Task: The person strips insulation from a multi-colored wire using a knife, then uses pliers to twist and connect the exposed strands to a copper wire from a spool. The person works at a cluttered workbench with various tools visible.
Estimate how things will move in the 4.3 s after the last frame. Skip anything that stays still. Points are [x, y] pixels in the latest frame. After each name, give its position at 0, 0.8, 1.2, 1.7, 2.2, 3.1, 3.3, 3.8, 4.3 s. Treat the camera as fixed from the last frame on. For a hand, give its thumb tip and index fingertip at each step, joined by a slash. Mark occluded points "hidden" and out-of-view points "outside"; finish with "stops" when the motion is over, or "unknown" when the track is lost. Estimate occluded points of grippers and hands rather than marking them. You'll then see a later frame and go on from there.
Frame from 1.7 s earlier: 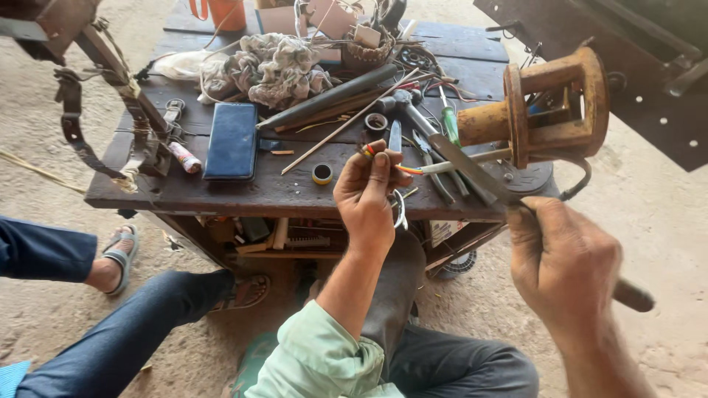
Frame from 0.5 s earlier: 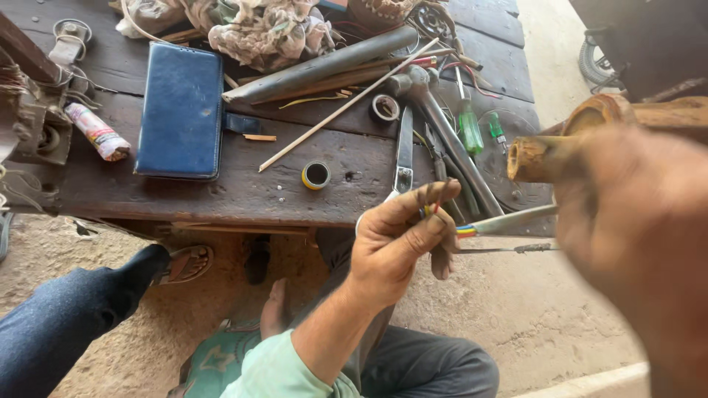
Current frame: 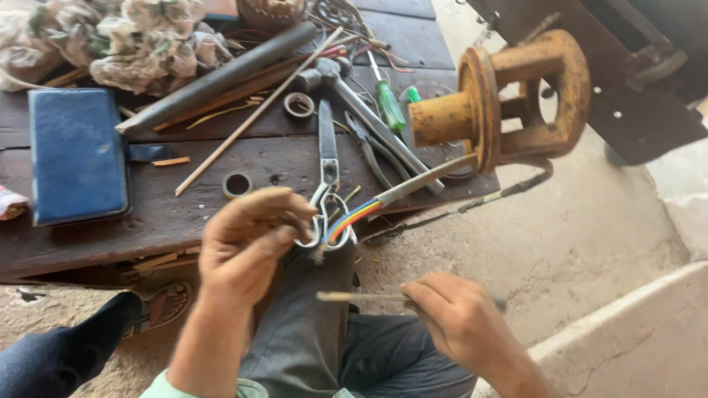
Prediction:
hacksaw blade knife with taped handle: [398, 298] [272, 154] [283, 129] stops
grey cable with multi-colored wires: [459, 164] [440, 174] [423, 166] [401, 147] [417, 154] [409, 142] [404, 144] [404, 153] [418, 134]
rusty yellow pump housing: [511, 105] [511, 105] [511, 105] [511, 105] [511, 105] [473, 111] [475, 115] [464, 109] [457, 107]
left hand: [284, 236]/[284, 198] [203, 263]/[206, 251] [272, 204]/[284, 190] [307, 156]/[331, 192] [371, 201]/[378, 190] [390, 146]/[378, 128] [386, 145]/[375, 131] [381, 155]/[374, 136] [385, 153]/[372, 135]
right hand: [417, 307]/[408, 288] [354, 245]/[360, 233] [545, 216]/[522, 201] [543, 192]/[493, 219] [574, 192]/[589, 203] [505, 196]/[551, 210] [539, 193]/[562, 207] [544, 231]/[572, 245] [569, 172]/[581, 181]

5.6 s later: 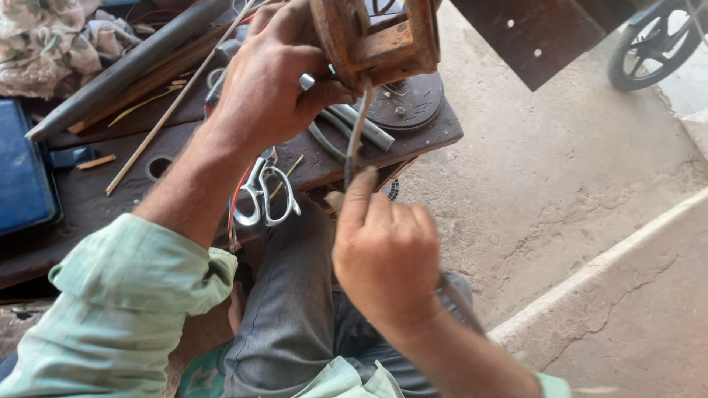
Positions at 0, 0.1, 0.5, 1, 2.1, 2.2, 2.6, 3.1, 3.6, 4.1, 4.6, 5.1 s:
grey cable with multi-colored wires: [363, 111] [362, 106] [388, 86] [386, 68] [396, 75] [401, 67] [392, 71] [397, 76] [405, 61] [281, 171] [390, 61] [398, 48]
rusty yellow pump housing: [371, 35] [371, 32] [369, 35] [369, 35] [380, 48] [375, 45] [377, 51] [384, 52] [369, 67] [364, 72] [364, 68] [364, 14]
left hand: [349, 100]/[343, 65] [345, 99]/[332, 71] [343, 99]/[328, 73] [339, 90]/[334, 68] [356, 98]/[345, 73] [358, 97]/[351, 70] [356, 92]/[342, 63] [358, 96]/[341, 69] [357, 103]/[356, 78] [364, 93]/[362, 70] [349, 94]/[354, 70] [341, 80]/[332, 61]
right hand: [342, 194]/[374, 170] [328, 192]/[358, 171] [446, 136]/[466, 127] [446, 59]/[481, 56] [464, 90]/[489, 101] [472, 58]/[490, 79] [418, 71]/[433, 83] [423, 153]/[437, 131] [445, 78]/[456, 74] [392, 76]/[404, 73] [418, 69]/[432, 62] [445, 172]/[499, 135]

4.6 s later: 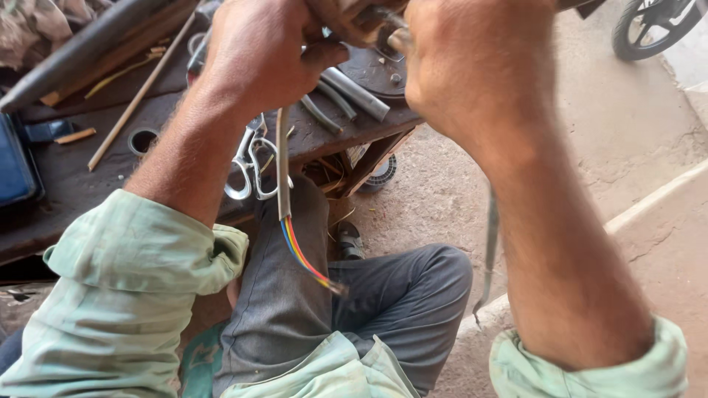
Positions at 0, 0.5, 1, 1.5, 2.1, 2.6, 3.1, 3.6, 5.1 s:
grey cable with multi-colored wires: [385, 17] [384, 1] [379, 9] [337, 39] [342, 26] [354, 34] [352, 33] [330, 46] [331, 47]
rusty yellow pump housing: [356, 17] outside outside outside [335, 31] stops
left hand: [342, 58]/[346, 30] [333, 44]/[323, 23] [345, 59]/[330, 39] [324, 107]/[314, 77] [278, 224]/[263, 190] [331, 207]/[332, 191] [311, 223]/[319, 210] [302, 249]/[307, 241] [263, 234]/[262, 220]
right hand: [415, 25]/[430, 17] [445, 140]/[501, 98] [448, 200]/[451, 212] [450, 200]/[451, 212] [461, 228]/[492, 225] [405, 251]/[401, 239] [368, 269]/[370, 245] [352, 237]/[350, 227] [327, 301]/[323, 294]

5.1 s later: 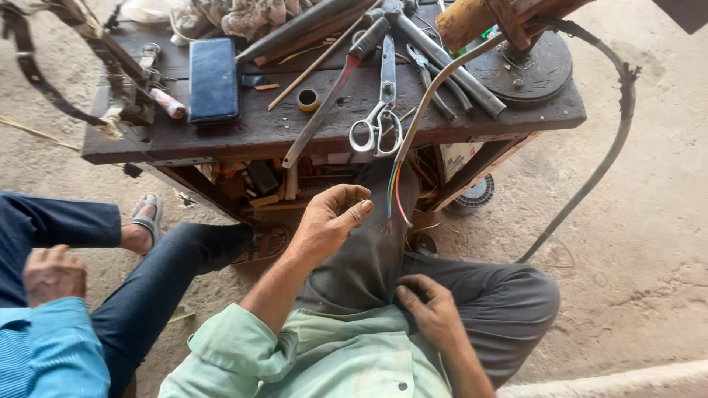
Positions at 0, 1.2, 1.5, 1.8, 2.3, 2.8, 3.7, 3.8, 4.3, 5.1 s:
grey cable with multi-colored wires: [492, 42] [492, 42] [492, 42] [492, 42] [492, 42] [504, 43] [508, 53] [510, 54] [509, 51] [513, 48]
left hand: [370, 204]/[370, 194] [261, 237]/[249, 228] [338, 301]/[349, 293] [226, 223]/[218, 214] [365, 219]/[364, 212] [416, 210]/[420, 196] [455, 257]/[460, 246] [457, 258]/[461, 249] [453, 251]/[458, 242] [445, 249]/[452, 239]
right hand: [401, 291]/[398, 284] [404, 285]/[407, 281] [404, 285]/[408, 280] [406, 284]/[409, 280] [432, 236]/[447, 210] [426, 219]/[432, 211] [479, 255]/[465, 261] [477, 271]/[471, 260] [470, 251]/[474, 255] [464, 259]/[470, 250]

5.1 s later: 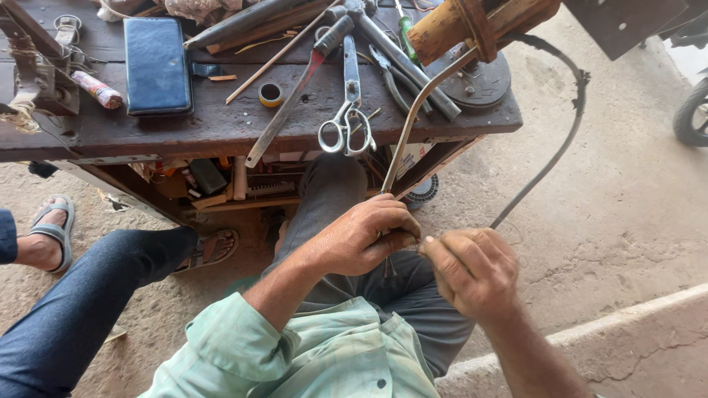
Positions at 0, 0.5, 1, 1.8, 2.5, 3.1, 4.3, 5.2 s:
grey cable with multi-colored wires: [467, 57] [464, 57] [442, 58] [452, 50] [456, 57] [459, 55] [464, 56] [458, 53]
left hand: [408, 244]/[414, 235] [400, 244]/[405, 235] [392, 229]/[397, 220] [394, 226]/[399, 220] [386, 235]/[394, 229] [364, 205]/[363, 184] [385, 217]/[385, 215] [411, 228]/[421, 214]
right hand: [425, 253]/[430, 244] [414, 250]/[428, 238] [413, 226]/[420, 227] [420, 229]/[416, 217] [419, 256]/[433, 245] [402, 235]/[417, 234] [436, 235]/[446, 241] [460, 241]/[456, 244]

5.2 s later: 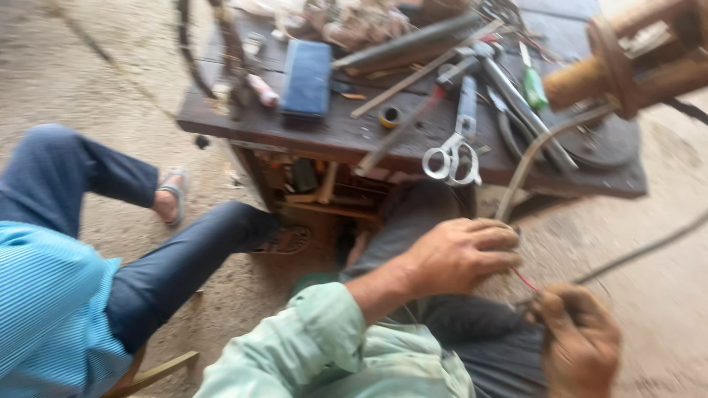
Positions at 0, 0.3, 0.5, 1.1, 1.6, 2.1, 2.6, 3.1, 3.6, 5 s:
grey cable with multi-colored wires: [597, 112] [590, 113] [606, 114] [594, 113] [533, 157] [585, 128] [610, 118] [608, 119] [594, 114] [550, 127]
left hand: [504, 273]/[520, 262] [516, 250]/[521, 239] [515, 235]/[514, 228] [501, 268]/[510, 261] [509, 283]/[516, 279] [474, 291]/[489, 288] [496, 301]/[511, 291] [507, 300]/[514, 294] [484, 290]/[501, 285] [501, 260]/[511, 257]
right hand: [554, 302]/[548, 305] [558, 281]/[548, 281] [560, 299]/[550, 291] [526, 276]/[536, 273] [518, 278]/[532, 276] [516, 301]/[497, 310] [515, 307]/[522, 307] [517, 316]/[542, 311] [511, 291]/[514, 290] unknown

